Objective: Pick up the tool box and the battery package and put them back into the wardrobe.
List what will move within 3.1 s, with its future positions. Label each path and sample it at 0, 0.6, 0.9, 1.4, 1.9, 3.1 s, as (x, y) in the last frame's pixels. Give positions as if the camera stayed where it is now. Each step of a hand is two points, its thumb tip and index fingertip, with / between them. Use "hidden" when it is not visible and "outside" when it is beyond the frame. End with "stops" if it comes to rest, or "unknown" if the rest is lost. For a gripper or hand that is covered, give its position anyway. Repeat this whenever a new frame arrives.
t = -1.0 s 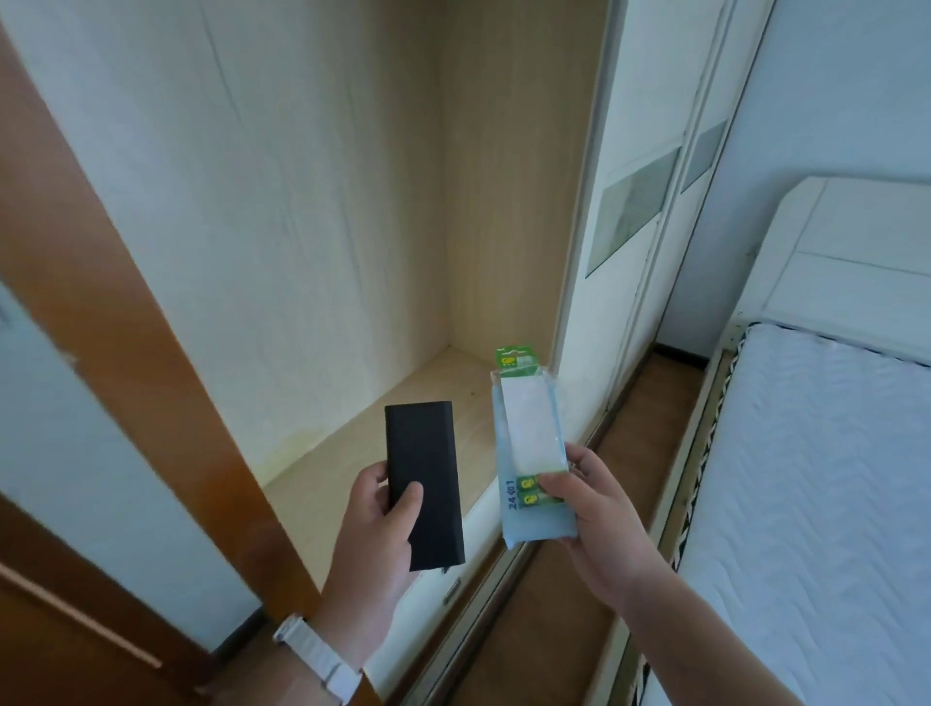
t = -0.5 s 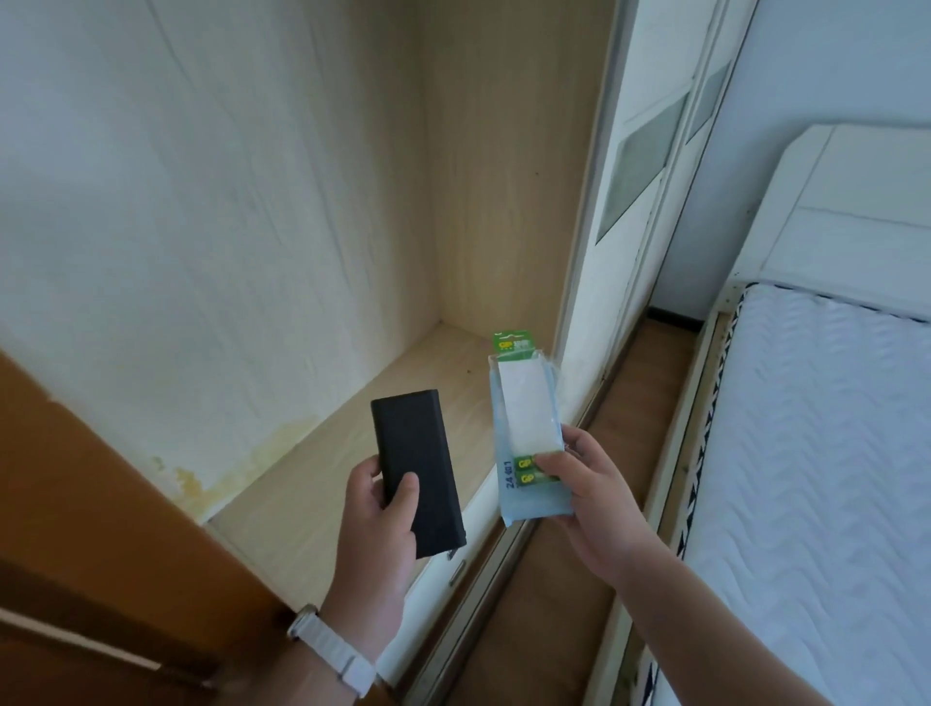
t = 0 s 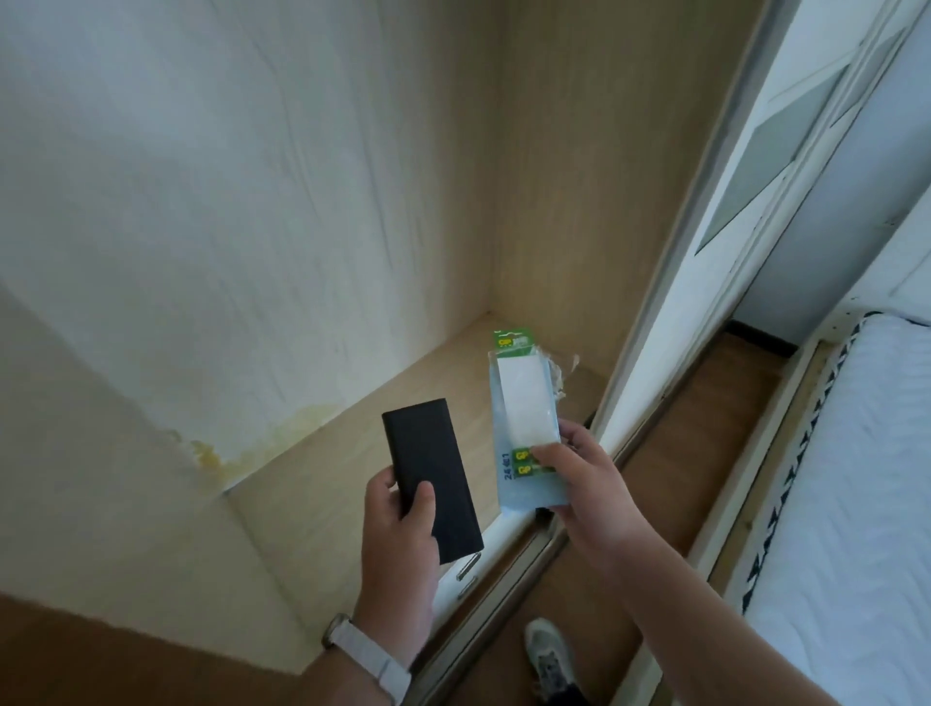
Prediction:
black flat tool box: (433, 480) (423, 410) (408, 436) (396, 488) (393, 504) (397, 501)
light blue flat box: (512, 441) (483, 385) (463, 400) (444, 450) (433, 468) (436, 467)
green and white battery package: (525, 400) (474, 344) (456, 367) (435, 426) (433, 441) (456, 435)
left hand: (422, 479)/(418, 466) (414, 410)/(408, 405) (402, 436)/(396, 434) (391, 488)/(385, 487) (387, 501)/(382, 502) (388, 504)/(375, 505)
right hand: (534, 455)/(531, 431) (496, 373)/(487, 365) (474, 390)/(470, 384) (452, 449)/(452, 437) (445, 467)/(440, 462) (477, 448)/(478, 449)

